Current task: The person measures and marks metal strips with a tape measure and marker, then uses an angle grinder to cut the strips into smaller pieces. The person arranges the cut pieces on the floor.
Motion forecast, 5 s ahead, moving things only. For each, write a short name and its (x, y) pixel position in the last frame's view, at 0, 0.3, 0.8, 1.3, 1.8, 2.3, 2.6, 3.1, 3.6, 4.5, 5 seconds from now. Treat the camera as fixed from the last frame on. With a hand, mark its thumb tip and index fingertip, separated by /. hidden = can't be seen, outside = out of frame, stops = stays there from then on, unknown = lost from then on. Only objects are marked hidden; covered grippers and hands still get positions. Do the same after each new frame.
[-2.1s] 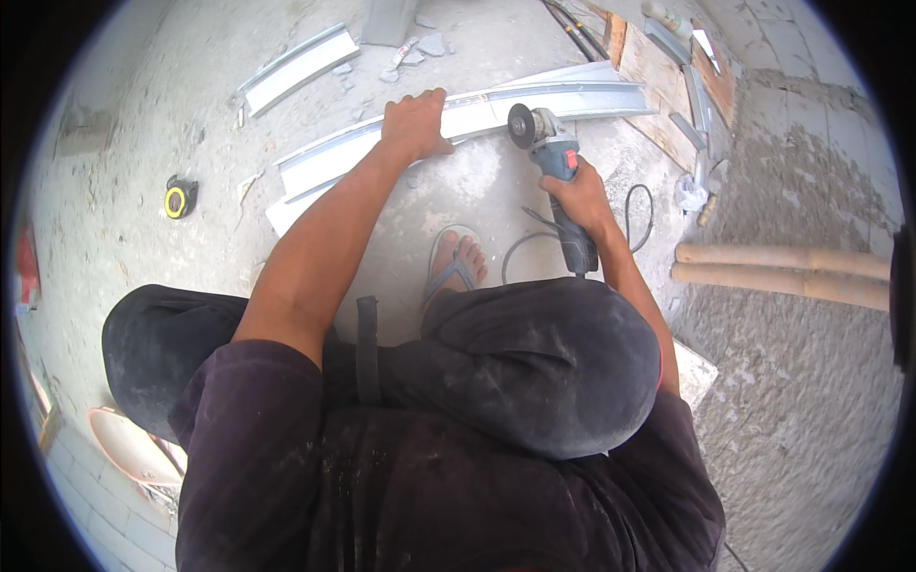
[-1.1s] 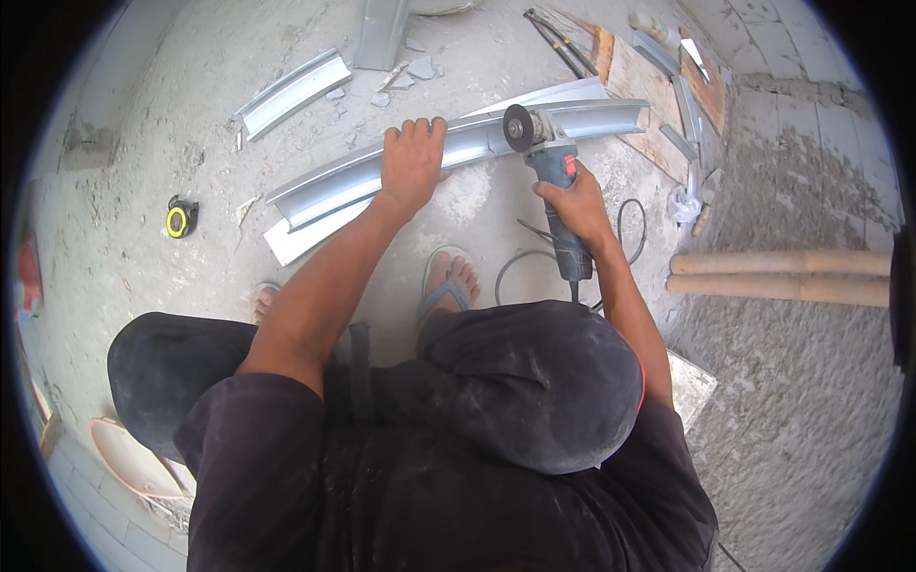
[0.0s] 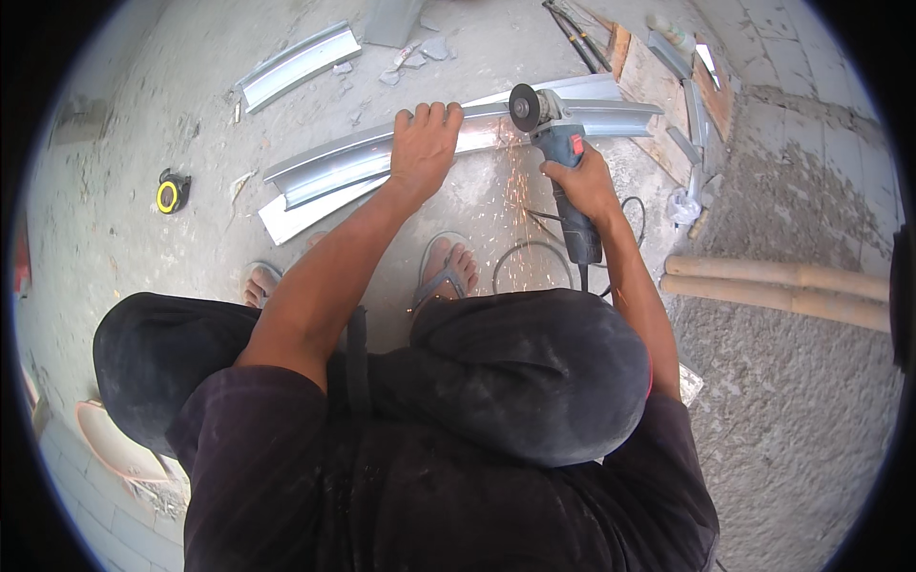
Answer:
angle grinder: (564, 163) (565, 162) (564, 161) (616, 203) (637, 243) (598, 222) (555, 190) (534, 183) (538, 170) (536, 163) (534, 156)
galvanized metal channel: (455, 133) (450, 135) (448, 133) (374, 132) (361, 74) (351, 96) stops
galvanized metal channel: (336, 203) (336, 203) (336, 203) (336, 203) (336, 203) (425, 136) (423, 142) (417, 146) (412, 147) (408, 150) (407, 153)
left hand: (445, 147)/(455, 112) (449, 150)/(455, 110) (450, 149)/(457, 110) (438, 130)/(419, 88) (420, 66)/(415, 19) (417, 166)/(404, 124) (424, 167)/(408, 124) (426, 165)/(411, 125) stops
right hand: (546, 168)/(558, 155) (547, 167)/(560, 156) (545, 164)/(562, 152) (603, 198)/(601, 205) (630, 236)/(625, 240) (585, 228)/(590, 214) (544, 199)/(551, 184) (524, 193)/(538, 177) (521, 183)/(540, 167) (521, 176)/(536, 164) (518, 169)/(533, 160)

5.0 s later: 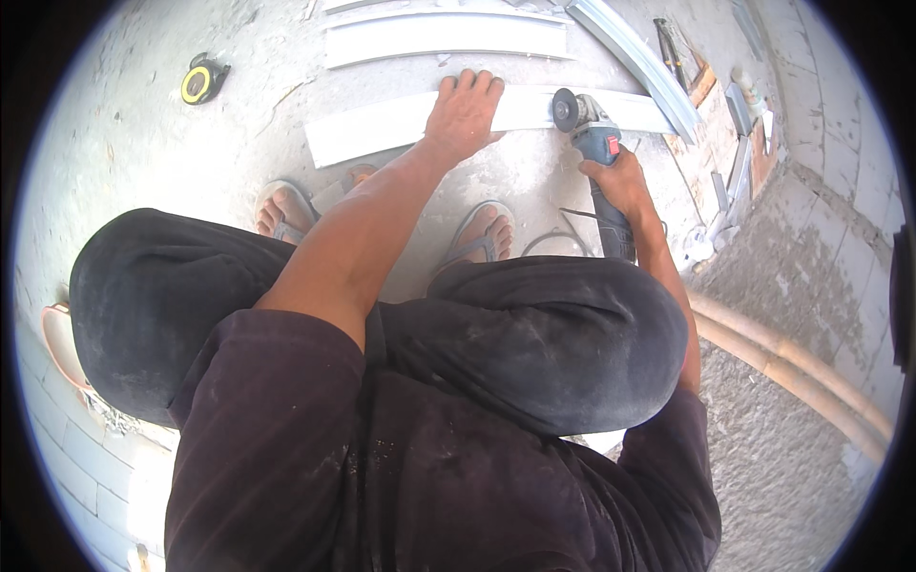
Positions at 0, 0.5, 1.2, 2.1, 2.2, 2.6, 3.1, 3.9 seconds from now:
angle grinder: (601, 157) (601, 155) (600, 147) (606, 146) (623, 164) (689, 258) (667, 267) (664, 229)
galvanized metal channel: (487, 110) (485, 109) (485, 108) (493, 105) (491, 104) (498, 102) (494, 107) (531, 106)
left hand: (500, 127)/(498, 85) (501, 128)/(497, 86) (501, 128)/(496, 87) (499, 132)/(492, 86) (496, 130)/(486, 81) (499, 139)/(498, 86) (491, 138)/(481, 92) (519, 114)/(515, 101)
right hand: (585, 165)/(597, 159) (586, 157)/(599, 154) (584, 150)/(600, 146) (593, 150)/(603, 145) (608, 166)/(614, 159) (676, 260)/(683, 254) (654, 267)/(659, 265) (643, 237)/(649, 226)

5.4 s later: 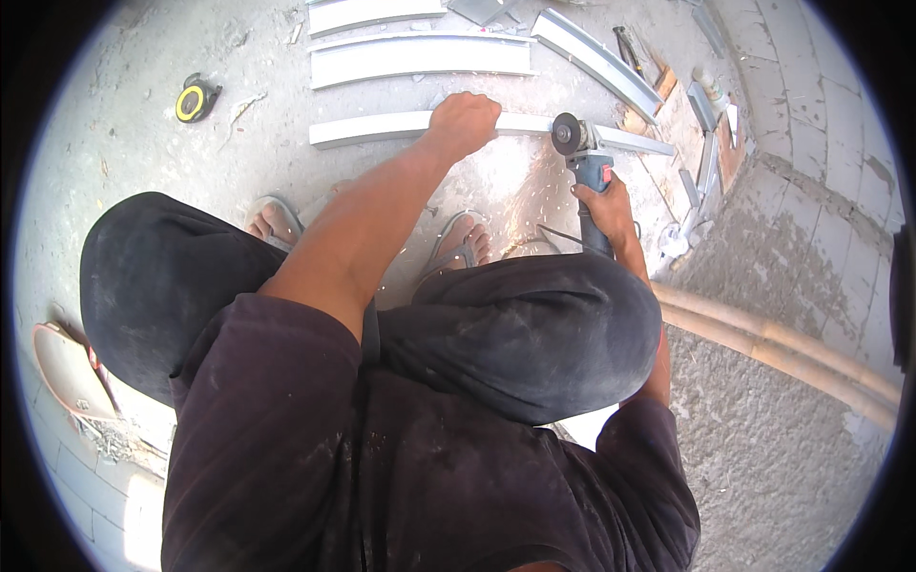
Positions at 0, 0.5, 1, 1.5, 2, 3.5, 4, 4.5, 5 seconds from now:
angle grinder: (590, 177) (590, 169) (608, 187) (608, 218) (599, 181) (596, 175) (594, 182) (585, 194) (595, 201)
left hand: (494, 133)/(483, 121) (495, 134)/(485, 121) (500, 107)/(489, 77) (471, 126)/(472, 101) (493, 144)/(474, 127) (504, 146)/(477, 128) (505, 145)/(477, 126) (508, 143)/(476, 121) (458, 138)/(461, 89)
right hand: (576, 189)/(586, 178) (577, 180)/(586, 171) (593, 193)/(596, 191) (594, 227)/(600, 215) (585, 190)/(594, 179) (580, 184)/(589, 178) (579, 191)/(588, 184) (575, 207)/(584, 198) (582, 214)/(586, 205)

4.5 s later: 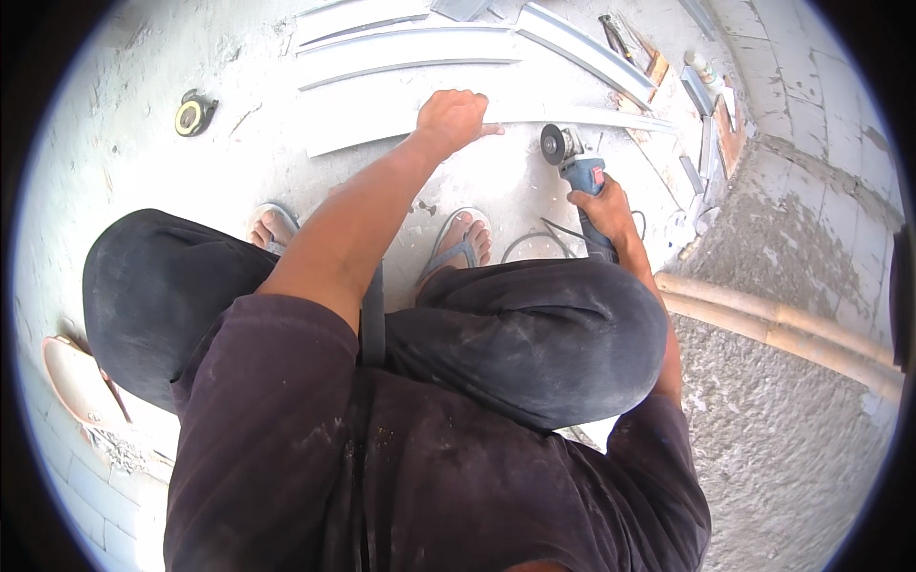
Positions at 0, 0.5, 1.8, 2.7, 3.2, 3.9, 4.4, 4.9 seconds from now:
angle grinder: (584, 183) (592, 190) (566, 174) (575, 166) (569, 156) (567, 156) (587, 176) (651, 263)
galvanized metal channel: (481, 114) (481, 104) (479, 111) (479, 121) (475, 121) (473, 122) (411, 124) (417, 115)
left hand: (503, 135)/(470, 115) (453, 133)/(454, 83) (454, 133)/(457, 88) (451, 141)/(459, 99) (454, 142)/(460, 100) (454, 142)/(460, 100) (452, 137)/(455, 95) (442, 137)/(448, 88)
right hand: (574, 197)/(584, 187) (581, 204)/(586, 194) (552, 182)/(569, 176) (561, 167)/(573, 162) (554, 159)/(566, 155) (552, 156)/(566, 150) (594, 164)/(579, 176) (681, 282)/(655, 240)

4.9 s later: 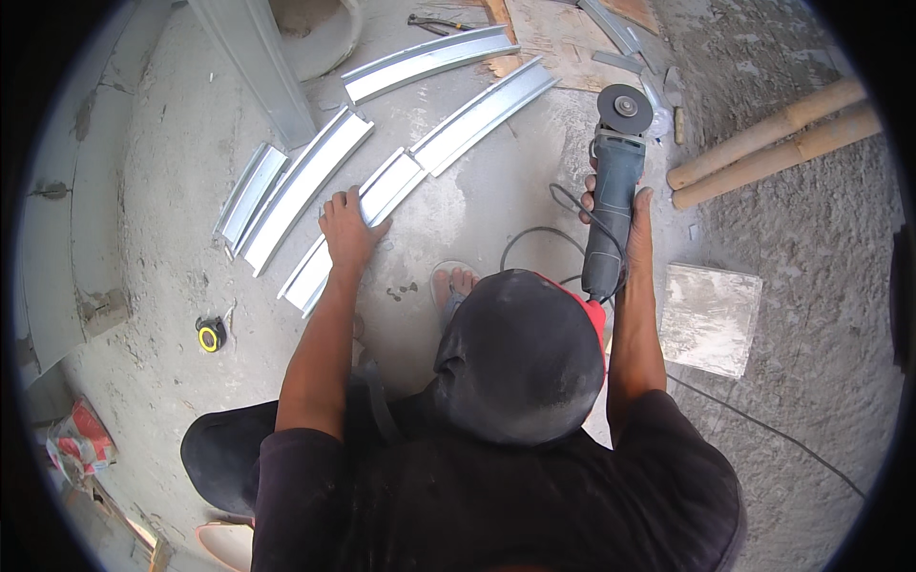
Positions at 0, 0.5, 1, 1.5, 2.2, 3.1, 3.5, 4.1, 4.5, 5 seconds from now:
angle grinder: (615, 189) (618, 210) (643, 190) (644, 197) (646, 189) stops
galvanized metal channel: (352, 226) (347, 221) (264, 188) (235, 228) (238, 231) (191, 248) (232, 243) (249, 223) (292, 196) (368, 25)
metal channel piece: (482, 114) (482, 114) (482, 114) (482, 114) (482, 114) (482, 114) (482, 114) (488, 112) (489, 104) outside
left hand: (384, 225)/(355, 189) (357, 246)/(333, 204) (264, 211)/(283, 158) (223, 258)/(241, 195) (247, 232)/(275, 206) (225, 261)/(238, 228) (271, 272)/(280, 252) (279, 237)/(294, 218) (324, 203)/(341, 175) (395, 47)/(416, 32)
right hand: (649, 185)/(598, 165) (600, 207)/(608, 204) (634, 188)/(649, 192) (629, 197)/(640, 204) outside (535, 345)/(536, 321) (586, 418)/(592, 418) (538, 118)/(513, 83) (521, 100)/(499, 60) (447, 12)/outside

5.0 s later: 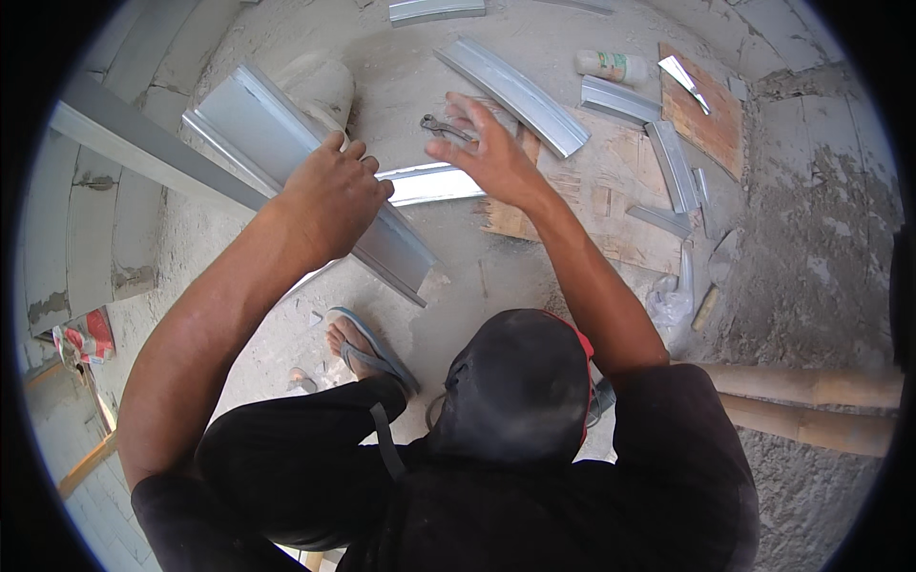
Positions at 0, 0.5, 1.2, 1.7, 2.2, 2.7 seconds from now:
galvanized metal channel: (315, 186) (661, 241) (606, 208) (609, 201) (611, 205) (597, 209)
metal channel piece: (429, 183) (429, 183) (418, 133) (427, 121) stops
left hand: (335, 221)/(373, 191) (635, 176)/(653, 135) (486, 110)/(468, 60) (483, 142)/(508, 97) (574, 269)/(582, 196) (589, 213)/(554, 191)
right hand: (421, 160)/(458, 98) (614, 283)/(652, 284) (579, 259)/(644, 258) (595, 224)/(637, 190) (632, 226)/(636, 180) (611, 311)/(628, 296)

